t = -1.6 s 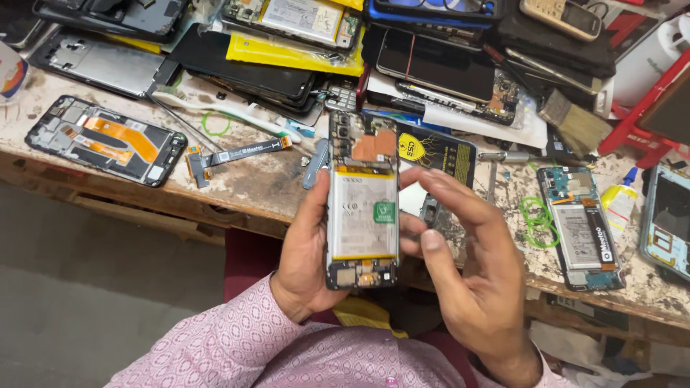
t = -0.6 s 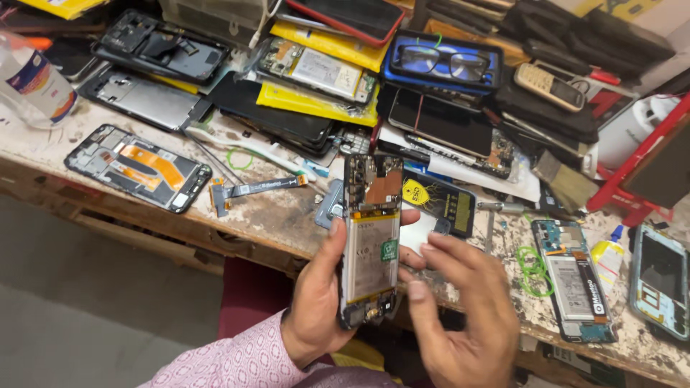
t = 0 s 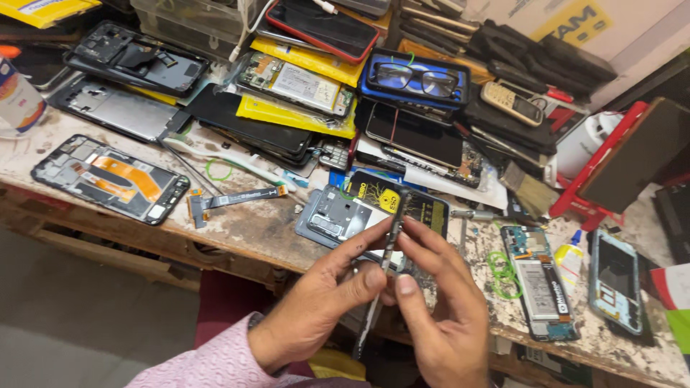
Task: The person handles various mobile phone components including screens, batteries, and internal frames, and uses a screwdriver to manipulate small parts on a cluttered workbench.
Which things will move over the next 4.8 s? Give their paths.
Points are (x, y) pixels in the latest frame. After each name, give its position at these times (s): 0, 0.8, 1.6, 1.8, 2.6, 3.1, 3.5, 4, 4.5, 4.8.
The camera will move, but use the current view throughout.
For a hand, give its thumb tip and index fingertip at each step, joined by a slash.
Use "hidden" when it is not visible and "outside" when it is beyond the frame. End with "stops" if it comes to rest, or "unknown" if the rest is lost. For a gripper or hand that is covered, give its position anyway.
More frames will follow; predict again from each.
opened Oppo phone with battery: (382, 269) (411, 253) (414, 249) (417, 252) (435, 227) (435, 215) (441, 214) stops
left hand: (378, 276)/(389, 228) (427, 321)/(401, 209) (429, 327)/(396, 206) (433, 331)/(395, 210) (444, 313)/(389, 186) (455, 284)/(406, 168) (459, 284)/(413, 172) stops
right hand: (401, 279)/(403, 240) (441, 287)/(444, 254) (446, 286)/(453, 249) (449, 288)/(453, 249) (456, 260)/(457, 218) (458, 235)/(455, 198) (463, 235)/(459, 200) stops

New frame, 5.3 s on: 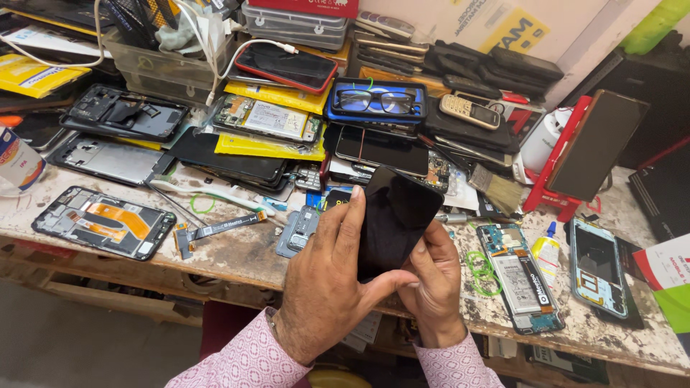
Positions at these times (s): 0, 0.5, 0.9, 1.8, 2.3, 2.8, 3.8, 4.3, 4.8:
opened Oppo phone with battery: (392, 224) (394, 226) (393, 226) (395, 228) (394, 232) (395, 232) (392, 232) (367, 232) (274, 236)
left hand: (413, 285)/(354, 187) (413, 285)/(355, 188) (413, 287)/(354, 188) (417, 286)/(357, 191) (419, 288)/(360, 193) (419, 289)/(359, 194) (416, 288)/(356, 194) (387, 278)/(338, 194) (258, 231)/(298, 201)
right hand: (419, 243)/(412, 210) (419, 242)/(412, 211) (419, 242)/(411, 210) (419, 245)/(411, 215) (420, 248)/(412, 217) (421, 249)/(413, 219) (418, 248)/(409, 219) (410, 252)/(406, 217) (384, 291)/(393, 230)

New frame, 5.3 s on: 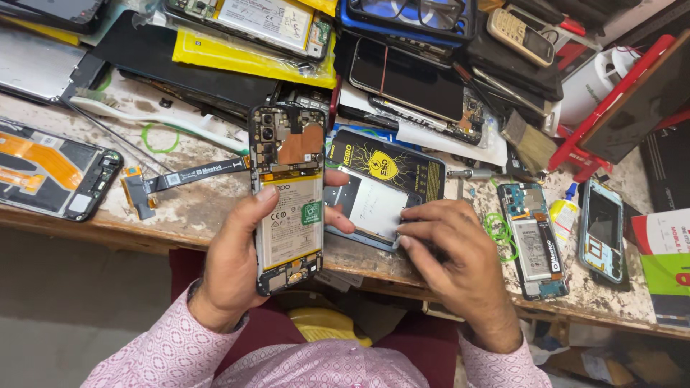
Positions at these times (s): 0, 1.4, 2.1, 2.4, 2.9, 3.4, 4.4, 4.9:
opened Oppo phone with battery: (289, 198) (274, 199) (226, 198) (207, 196) (225, 210) (282, 197) (315, 189) (311, 185)
black phone mid-frame with silver plate: (372, 207) (369, 208) (366, 197) (369, 191) (378, 187) (438, 137) (321, 180) (311, 181)
left hand: (267, 187)/(329, 172) (232, 173)/(309, 158) (162, 181)/(244, 141) (135, 180)/(229, 145) (163, 187)/(245, 156) (228, 171)/(286, 147) (280, 183)/(317, 151) (290, 193)/(302, 151)
right hand: (402, 244)/(403, 229) (400, 257)/(408, 187) (415, 244)/(422, 186) (430, 236)/(432, 192) (440, 230)/(444, 190) (519, 203)/(477, 170) (346, 266)/(396, 225) (354, 266)/(392, 217)

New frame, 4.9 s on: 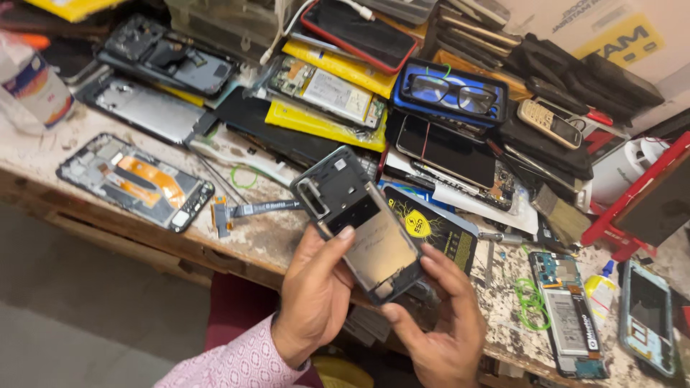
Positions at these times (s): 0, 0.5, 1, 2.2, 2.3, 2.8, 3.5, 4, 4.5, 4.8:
opened Oppo phone with battery: (359, 228) (353, 234) (354, 236) (383, 251) (383, 253) (387, 255) (381, 209) (360, 197) (378, 190) (362, 183)
black phone mid-frame with silver plate: (359, 225) (353, 232) (354, 234) (383, 250) (383, 252) (387, 254) (381, 209) (360, 196) (378, 189) (362, 182)
left hand: (343, 232)/(355, 201) (331, 232)/(360, 201) (336, 236)/(355, 204) (341, 205)/(377, 210) (341, 206)/(376, 211) (348, 203)/(381, 210) (340, 209)/(371, 211) (322, 192)/(357, 191) (339, 219)/(364, 223) (326, 216)/(355, 220)
right hand: (388, 303)/(424, 263) (404, 298)/(404, 281) (407, 275)/(401, 274) (424, 186)/(416, 190) (424, 188)/(416, 192) (424, 195)/(417, 198) (432, 151)/(418, 153) (410, 166)/(400, 170) (422, 160)/(413, 163) (410, 232)/(401, 241)

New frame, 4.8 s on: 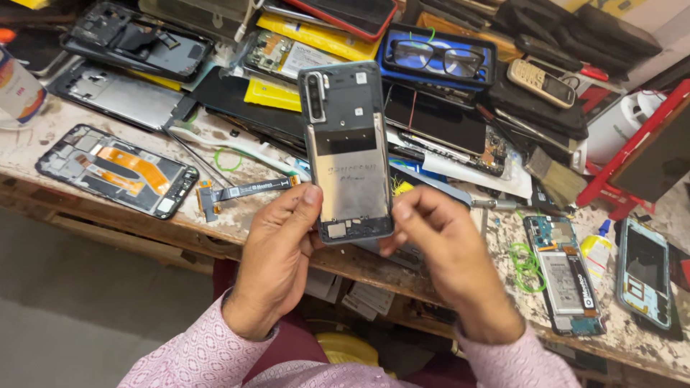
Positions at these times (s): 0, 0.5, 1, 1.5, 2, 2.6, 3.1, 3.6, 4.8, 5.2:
opened Oppo phone with battery: (347, 153) (374, 176) (365, 188) (361, 197) (337, 214) (306, 203) (297, 202) (299, 201) (313, 210) (314, 212)
black phone mid-frame with silver plate: (347, 152) (374, 175) (366, 187) (361, 196) (337, 213) (306, 202) (297, 201) (299, 200) (312, 209) (314, 211)
silver precision screwdriver: (505, 204) (505, 204) (505, 204) (505, 204) (499, 207) (526, 195) (411, 216) (388, 213) (389, 214) (385, 221)
left hand: (310, 189)/(342, 192) (359, 243)/(372, 205) (358, 267)/(364, 216) (342, 235)/(353, 209) (316, 205)/(328, 190) (298, 204)/(299, 184) (303, 207)/(265, 140) (311, 205)/(318, 189) (327, 217)/(330, 213) (326, 217)/(331, 213)
right hand: (400, 203)/(391, 212) (413, 236)/(399, 248) (401, 258)/(393, 263) (400, 270)/(394, 272) (472, 228)/(468, 216) (515, 200)/(520, 180) (405, 226)/(433, 206) (383, 223)/(406, 205) (384, 227)/(419, 208) (383, 235)/(417, 217)

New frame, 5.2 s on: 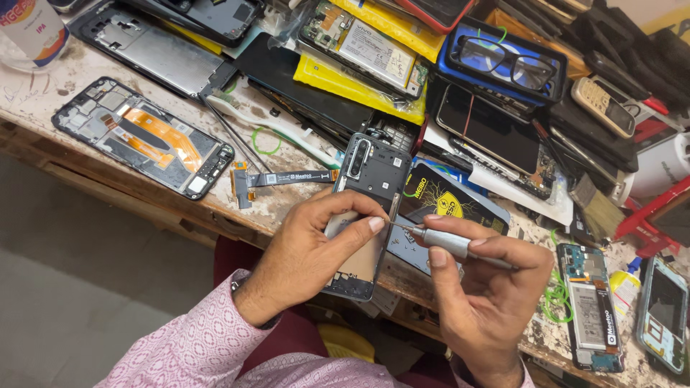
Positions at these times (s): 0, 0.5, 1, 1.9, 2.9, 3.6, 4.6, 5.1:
silver precision screwdriver: (455, 245) (435, 242) (403, 230) (413, 241) (386, 250) (413, 265) (386, 250) (383, 253)
right hand: (438, 254)/(486, 243) (404, 234)/(409, 214) (390, 230)/(399, 219) (389, 229)/(396, 220) (388, 252)/(391, 229) (397, 253)/(404, 242) (387, 252)/(389, 217) (388, 245)/(391, 223)

